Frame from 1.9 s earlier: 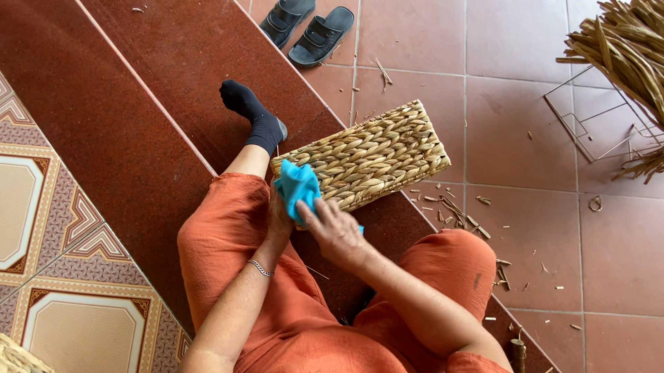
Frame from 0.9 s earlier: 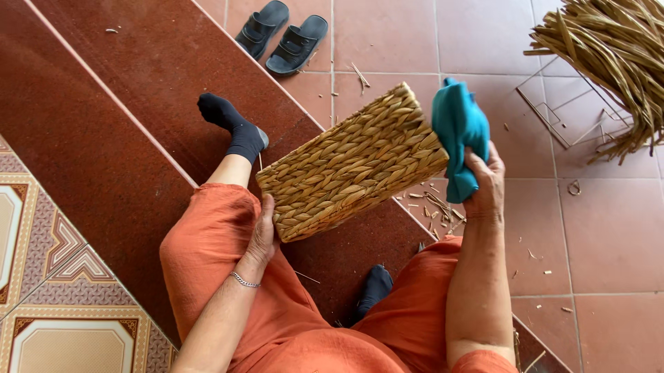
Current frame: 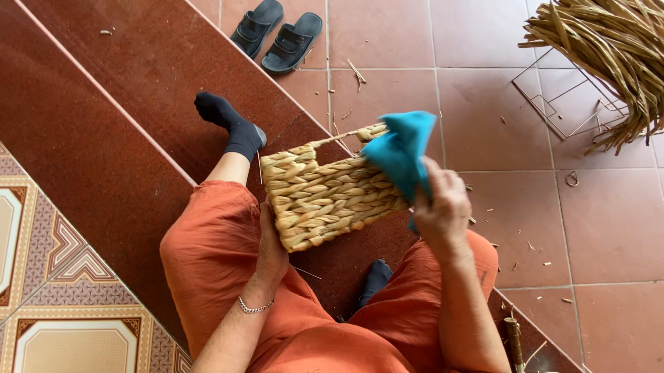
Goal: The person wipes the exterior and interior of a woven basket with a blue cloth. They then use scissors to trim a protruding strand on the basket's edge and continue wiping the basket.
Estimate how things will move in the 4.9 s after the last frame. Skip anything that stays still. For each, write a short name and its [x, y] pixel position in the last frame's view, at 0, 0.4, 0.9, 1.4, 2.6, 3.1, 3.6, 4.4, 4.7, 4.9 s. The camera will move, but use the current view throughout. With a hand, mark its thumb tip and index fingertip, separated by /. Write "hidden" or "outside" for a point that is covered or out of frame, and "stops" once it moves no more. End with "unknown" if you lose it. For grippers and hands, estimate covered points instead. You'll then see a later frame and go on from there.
woven rectangular basket: [337, 192] [341, 191] [333, 196] [327, 194] [302, 189] [300, 188] [305, 185] [305, 181] stops
blue cloth: [403, 150] [307, 186] [396, 139] [330, 174] [328, 150] [388, 177] [299, 155] [322, 147] [386, 166] [325, 153]
left hand: [267, 207]/[283, 190] [275, 220]/[280, 200] [272, 221]/[261, 192] [267, 221]/[259, 193] [222, 210]/[238, 208] [225, 207]/[245, 204] [229, 209]/[246, 204] [232, 208]/[251, 205] [234, 206]/[255, 213] [241, 203]/[260, 212]
right hand: [414, 189]/[415, 159] [332, 230]/[323, 196] [400, 176]/[410, 148] [359, 208]/[352, 182] [336, 186]/[350, 157] [375, 185]/[389, 172] [322, 187]/[329, 163] [332, 175]/[342, 152] [372, 178]/[384, 168] [329, 182]/[336, 162]

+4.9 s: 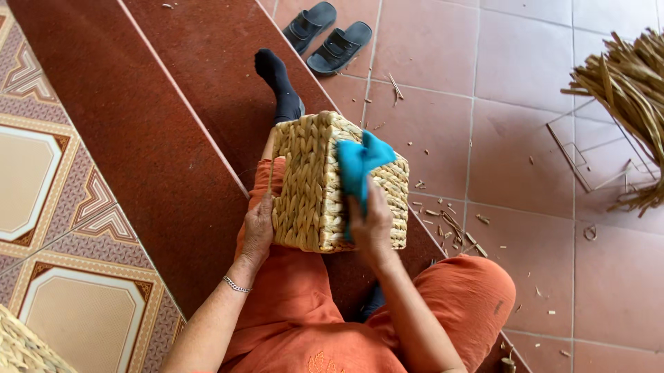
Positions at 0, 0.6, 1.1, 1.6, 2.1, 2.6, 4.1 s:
blue cloth: [361, 164] [417, 187] [358, 154] [374, 185] [420, 184] [309, 183] [400, 190]
left hand: [267, 196]/[282, 208] [268, 188]/[283, 195] [267, 190]/[285, 198] [266, 191]/[282, 197] [263, 187]/[274, 190] [262, 189]/[275, 188] [281, 188]/[293, 200]
right hand: [359, 192]/[369, 175] [403, 191]/[415, 190] [364, 185]/[373, 165] [367, 209]/[374, 196] [407, 197]/[416, 188] [328, 220]/[335, 193] [386, 211]/[398, 200]

